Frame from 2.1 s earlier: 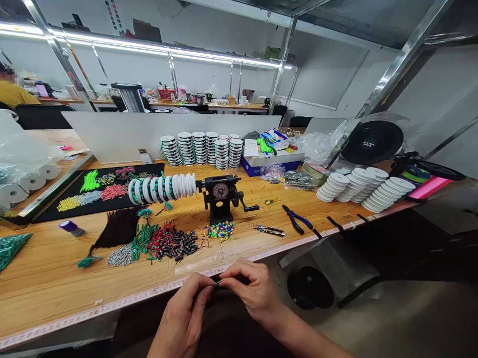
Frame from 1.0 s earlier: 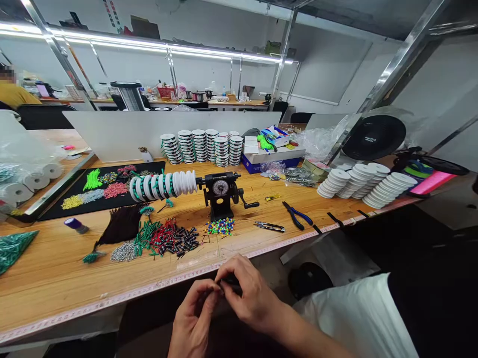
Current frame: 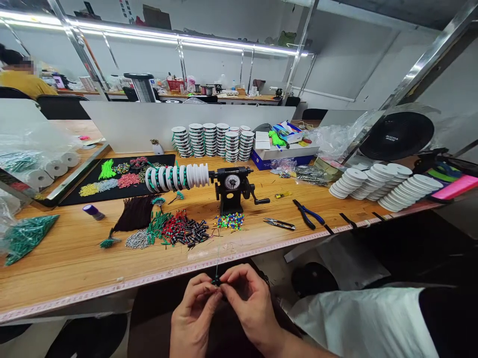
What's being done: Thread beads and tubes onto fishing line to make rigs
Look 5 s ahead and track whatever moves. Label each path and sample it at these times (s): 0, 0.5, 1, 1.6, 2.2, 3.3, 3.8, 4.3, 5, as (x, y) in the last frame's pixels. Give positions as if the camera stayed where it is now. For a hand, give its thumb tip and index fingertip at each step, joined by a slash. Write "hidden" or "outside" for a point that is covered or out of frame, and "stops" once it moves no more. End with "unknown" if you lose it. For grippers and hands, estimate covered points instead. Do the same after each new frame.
left hand: (219, 295)/(216, 295) (217, 297)/(215, 298) (218, 303)/(217, 301) (218, 303)/(219, 303) (220, 305)/(221, 305) unknown
right hand: (225, 286)/(226, 284) (219, 287)/(221, 287) (219, 290)/(222, 293) (218, 289)/(221, 293) (222, 291)/(225, 296) unknown

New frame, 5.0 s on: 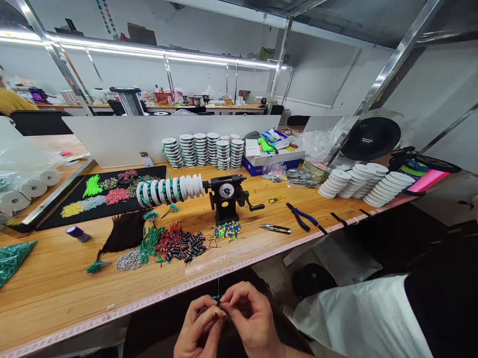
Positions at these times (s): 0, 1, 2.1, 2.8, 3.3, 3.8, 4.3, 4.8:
left hand: (222, 322)/(224, 316) (222, 321)/(226, 316) (226, 322)/(225, 319) (224, 321)/(225, 319) (222, 323)/(224, 323) (221, 323)/(223, 326) (222, 322)/(222, 327) (223, 323)/(226, 327)

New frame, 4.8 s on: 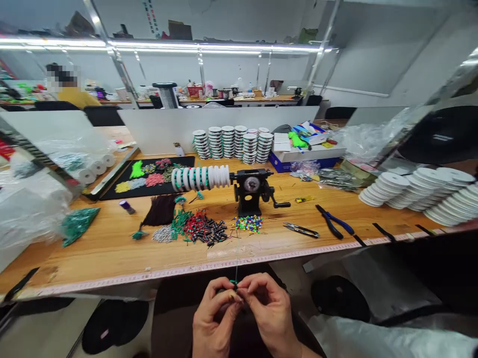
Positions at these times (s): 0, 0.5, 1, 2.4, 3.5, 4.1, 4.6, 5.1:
fishing line rig with green and black tubes: (235, 284) (237, 290) (238, 286) (240, 283) (240, 284) (244, 279) (244, 284) (242, 280)
right hand: (242, 288)/(246, 296) (244, 294)/(249, 303) (243, 288)/(249, 296) (243, 289)/(247, 297) (244, 284)/(249, 291) (249, 285)/(255, 290) (247, 292)/(253, 297) (245, 285)/(253, 286)

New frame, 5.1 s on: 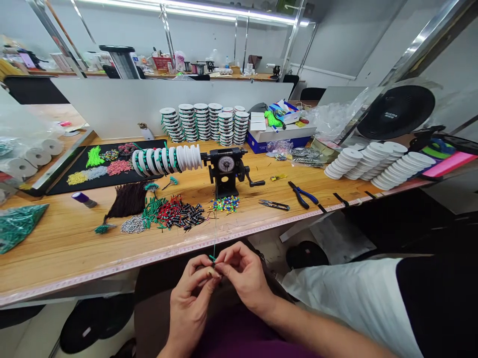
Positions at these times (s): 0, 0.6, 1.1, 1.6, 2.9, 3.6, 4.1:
fishing line rig with green and black tubes: (214, 261) (214, 264) (215, 260) (213, 263) (215, 264) (216, 269) (197, 275)
left hand: (218, 275)/(221, 279) (219, 276)/(222, 277) (219, 276)/(222, 277) (218, 278)/(220, 277) (219, 279)/(223, 282) (220, 283)/(222, 290) (194, 273)/(195, 264)
right hand: (215, 265)/(224, 264) (218, 266)/(226, 272) (218, 267)/(227, 271) (218, 268)/(226, 273) (219, 267)/(227, 269) (217, 271)/(224, 272) (200, 267)/(197, 270)

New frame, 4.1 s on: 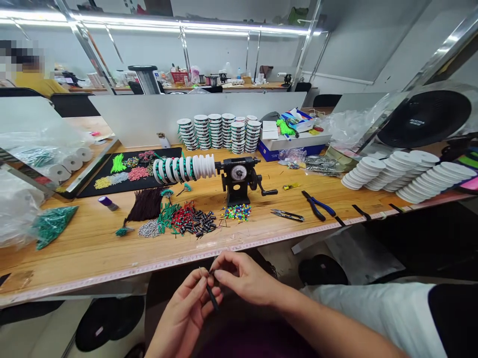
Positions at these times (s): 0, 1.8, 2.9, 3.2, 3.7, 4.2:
fishing line rig with green and black tubes: (210, 283) (221, 273) (222, 294) (223, 295) (224, 295) (217, 296)
blue-handled pliers: (316, 204) (316, 201) (235, 288) (235, 289) (238, 288) (233, 299)
left hand: (208, 281)/(208, 272) (213, 274)/(211, 276) (215, 281)/(215, 281) (215, 281)/(214, 283) (221, 282)/(218, 284) (216, 287)/(210, 278)
right hand: (214, 275)/(210, 278) (311, 201)/(311, 203) (232, 299)/(244, 309) (233, 301)/(244, 312) (236, 299)/(252, 304) (231, 301)/(236, 308)

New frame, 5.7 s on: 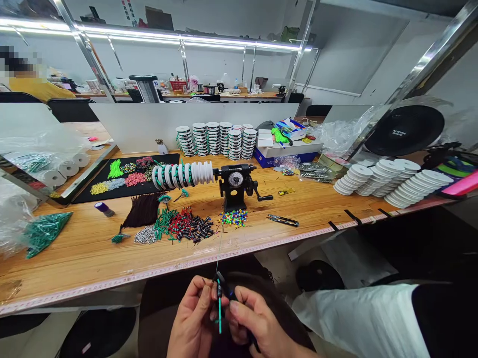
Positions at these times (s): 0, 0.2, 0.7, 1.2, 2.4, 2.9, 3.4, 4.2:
fishing line rig with green and black tubes: (220, 300) (219, 300) (220, 299) hidden (228, 288) stops
blue-handled pliers: (233, 298) (232, 298) (248, 304) (313, 214) stops
right hand: (231, 304)/(240, 313) (228, 305)/(239, 314) (249, 280)/(254, 291) (307, 210)/(311, 218) (232, 291)/(228, 297) (231, 295)/(228, 287) (229, 281)/(228, 288) (234, 288)/(232, 288)

